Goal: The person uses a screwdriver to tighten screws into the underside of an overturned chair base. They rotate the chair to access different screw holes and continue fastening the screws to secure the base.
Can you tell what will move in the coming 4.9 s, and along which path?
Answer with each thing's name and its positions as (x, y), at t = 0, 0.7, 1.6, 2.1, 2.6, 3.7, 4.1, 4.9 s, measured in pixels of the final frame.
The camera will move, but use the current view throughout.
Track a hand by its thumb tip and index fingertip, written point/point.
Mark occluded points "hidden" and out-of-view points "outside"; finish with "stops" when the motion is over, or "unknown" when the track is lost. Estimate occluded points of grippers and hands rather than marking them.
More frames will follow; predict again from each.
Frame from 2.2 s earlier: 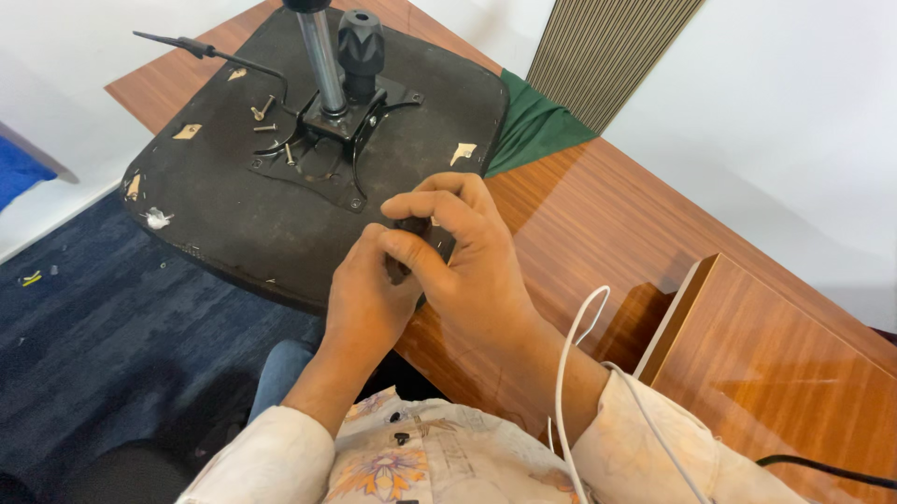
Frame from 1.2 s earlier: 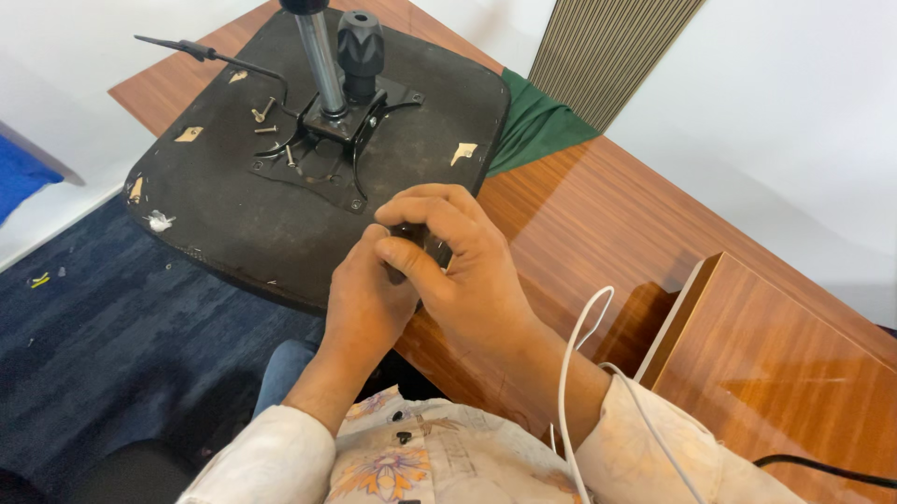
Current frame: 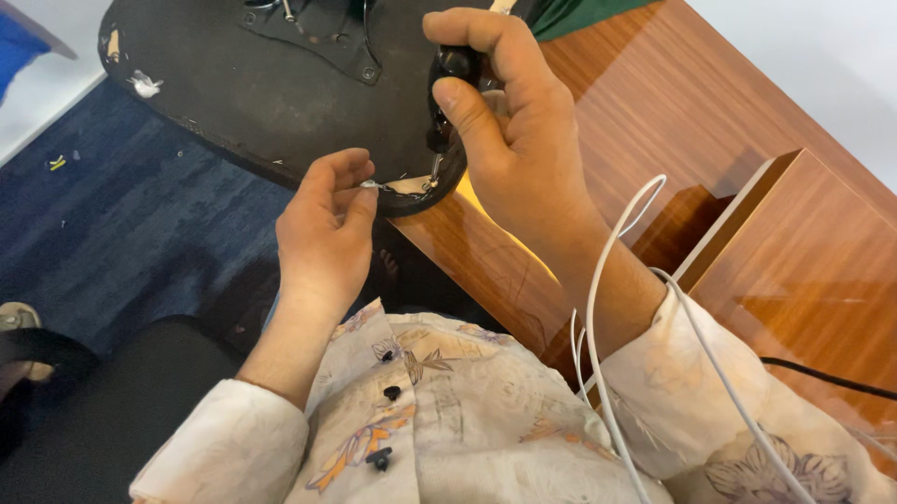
black-handled screwdriver: (446, 105) (458, 113) (420, 165) (432, 158) (528, 130) (506, 164) (502, 164) (514, 153)
left hand: (369, 187)/(365, 153) (394, 189)/(398, 160) (441, 173)/(428, 159) (425, 193)/(412, 165) (418, 204)/(410, 196) (326, 116)/(319, 99) (349, 200)/(336, 212) (337, 205)/(349, 213)
right hand: (450, 95)/(443, 35) (463, 95)/(467, 44) (424, 123)/(401, 109) (410, 151)/(426, 118) (592, 78)/(572, 96) (564, 112)/(548, 132) (546, 120)/(545, 135) (561, 121)/(559, 131)

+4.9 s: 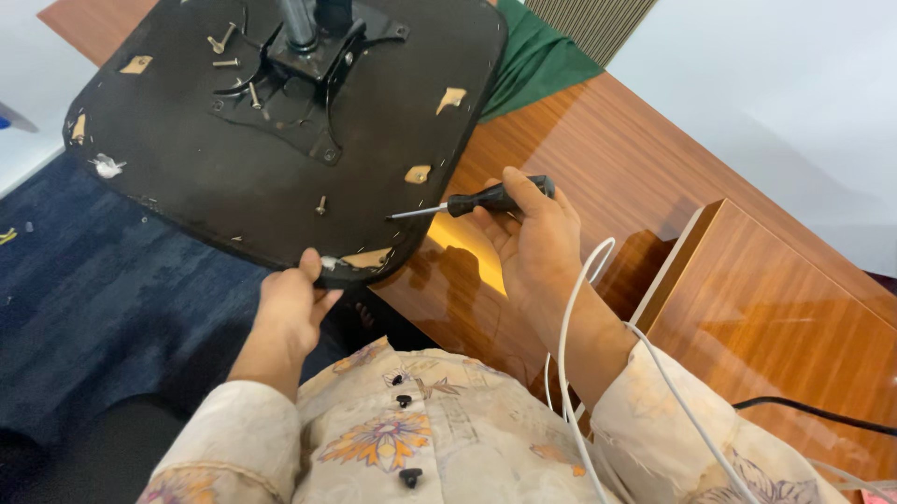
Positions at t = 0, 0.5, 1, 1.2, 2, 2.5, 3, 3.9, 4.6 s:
overturned black office chair: (290, 101) (250, 100) (234, 98) (223, 94) (199, 64) (215, 58) (232, 54) (259, 87) (298, 140)
black-handled screwdriver: (476, 202) (440, 160) (457, 235) (442, 240) (458, 215) (481, 198) (499, 197) (509, 217) (514, 268)
left hand: (312, 252)/(324, 259) (254, 256)/(271, 269) (220, 250)/(229, 261) (193, 238)/(204, 253) (99, 217)/(110, 229) (93, 205)/(96, 224) (76, 180)/(53, 179) (124, 234)/(130, 213) (140, 268)/(146, 262)
right hand: (515, 173)/(515, 182) (435, 173)/(435, 142) (407, 244)/(368, 196) (392, 252)/(353, 198) (421, 201)/(397, 148) (441, 152)/(461, 134) (465, 130)/(485, 137) (491, 157)/(499, 165) (497, 212)/(505, 217)

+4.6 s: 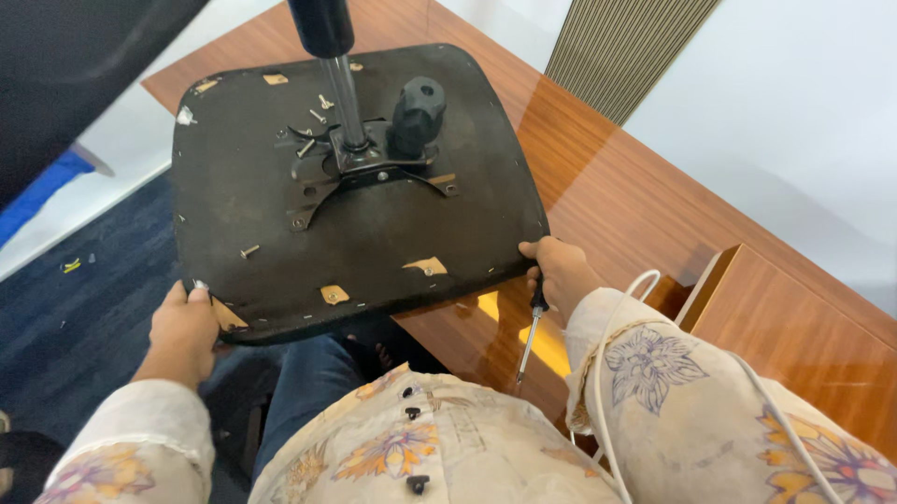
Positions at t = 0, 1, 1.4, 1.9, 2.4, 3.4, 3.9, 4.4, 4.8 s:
black-handled screwdriver: (540, 300) (545, 299) (543, 300) (501, 245) (432, 225) (383, 220) (338, 223) (297, 242) (281, 261)
small metal screw: (249, 252) (250, 193) (251, 139) (206, 121) hidden hidden hidden hidden hidden
left hand: (204, 290)/(208, 284) (278, 197)/(253, 177) (218, 79)/(219, 65) (97, 50)/(156, 27) (197, 141)/(204, 136) (325, 280)/(309, 268) (331, 284)/(323, 279) (339, 287)/(323, 294) (343, 294)/(334, 294)
right hand: (524, 246)/(532, 250) (521, 238)/(529, 250) (523, 240)/(528, 251) (485, 213)/(506, 192) (408, 198)/(428, 177) (350, 214)/(372, 182) (298, 236)/(315, 202) (274, 259)/(278, 224) (252, 290)/(250, 258)

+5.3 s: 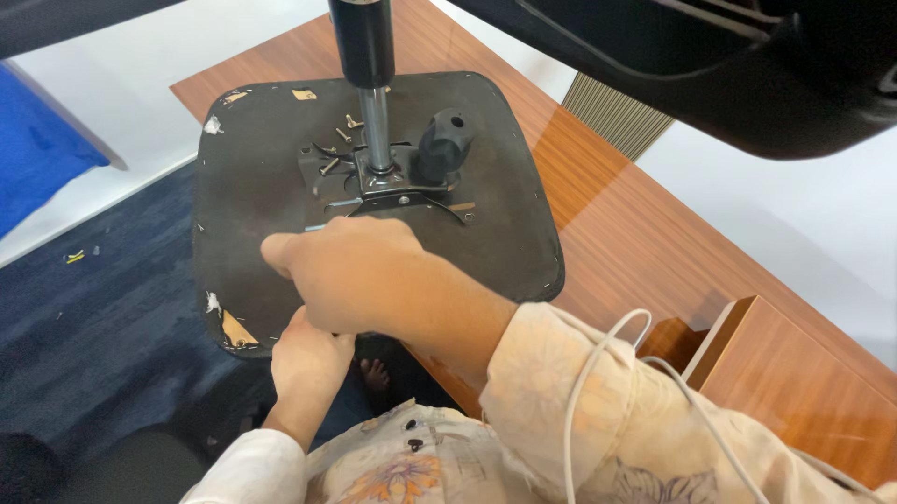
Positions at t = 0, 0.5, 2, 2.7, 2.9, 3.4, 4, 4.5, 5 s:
black-handled screwdriver: (311, 280) (314, 280) (330, 283) (331, 269) (323, 263) (340, 267) (326, 270) (328, 260) (330, 270)
left hand: (348, 318)/(330, 317) (343, 311)/(330, 315) (357, 306)/(342, 300) (334, 287)/(329, 256) (344, 274)/(329, 256) (359, 280)/(352, 257) (353, 276)/(340, 261) (353, 279)/(340, 269) (363, 283)/(347, 268)
right hand: (313, 305)/(306, 278) (310, 296)/(321, 279) (321, 298)/(329, 268) (341, 302)/(308, 267) (323, 282)/(321, 255) (340, 281)/(343, 248) (320, 290)/(322, 268) (329, 282)/(320, 239) (300, 286)/(333, 264)

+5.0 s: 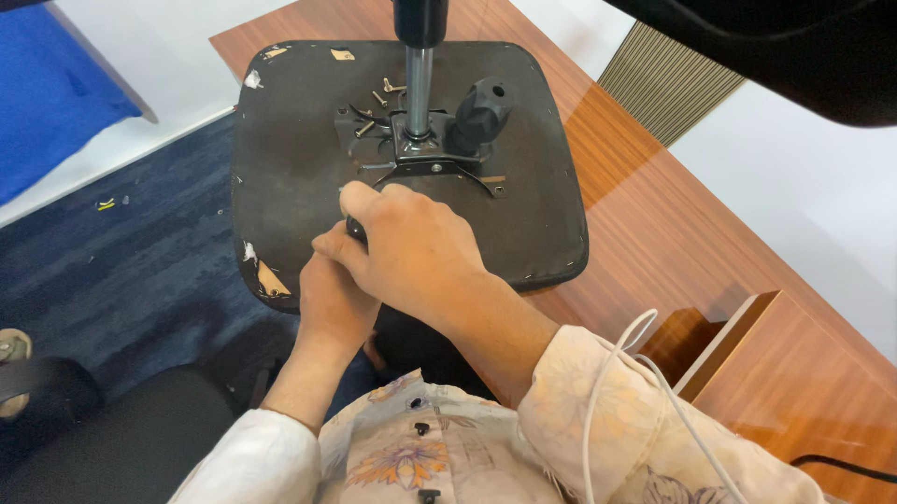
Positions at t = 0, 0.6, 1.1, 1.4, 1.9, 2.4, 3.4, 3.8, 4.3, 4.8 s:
black-handled screwdriver: (356, 232) (355, 228) (358, 229) (361, 230) (359, 217) (357, 225) (360, 227) (367, 237) (380, 232) (377, 234)
left hand: (387, 249)/(371, 234) (378, 244)/(360, 232) (386, 250)/(376, 237) (388, 249)/(377, 235) (380, 247)/(367, 234) (377, 244)/(360, 224) (381, 248)/(369, 224) (384, 256)/(372, 227) (387, 263)/(389, 231) (393, 258)/(383, 248)
right hand: (328, 244)/(361, 225) (356, 238)/(357, 221) (353, 238)/(352, 219) (356, 246)/(350, 212) (357, 232)/(347, 193) (351, 242)/(337, 196) (360, 237)/(351, 214) (373, 247)/(349, 234) (333, 238)/(387, 223) (351, 249)/(389, 220)

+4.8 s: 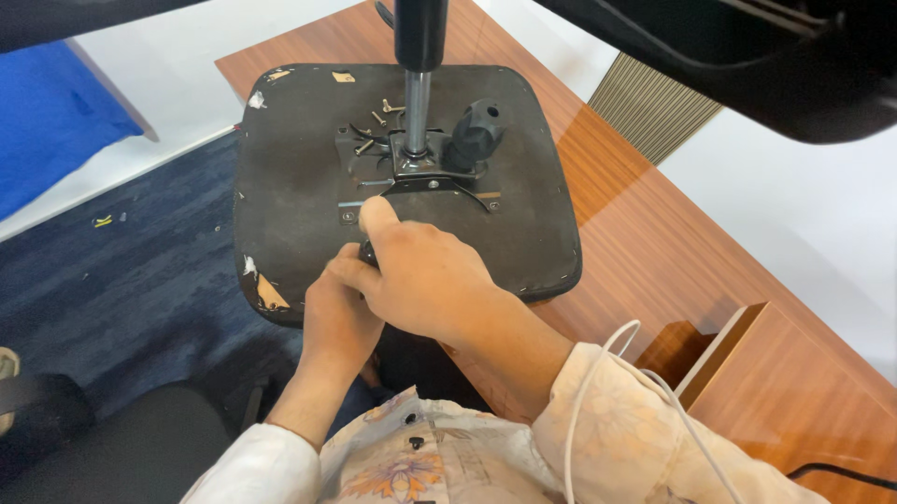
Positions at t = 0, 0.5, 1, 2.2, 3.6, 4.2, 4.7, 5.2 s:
black-handled screwdriver: (369, 253) (364, 250) (363, 258) (359, 264) (357, 262) (346, 272) (346, 261) (348, 258)
left hand: (385, 276)/(375, 266) (371, 269)/(362, 255) (375, 267)/(367, 253) (382, 285)/(367, 257) (370, 284)/(360, 276) (373, 283)/(361, 264) (368, 277)/(355, 265) (367, 268)/(353, 257)
right hand: (342, 269)/(380, 240) (349, 265)/(372, 245) (362, 279)/(353, 268) (356, 285)/(345, 273) (325, 274)/(338, 247) (332, 302)/(343, 263) (325, 269)/(319, 232) (329, 290)/(338, 266)

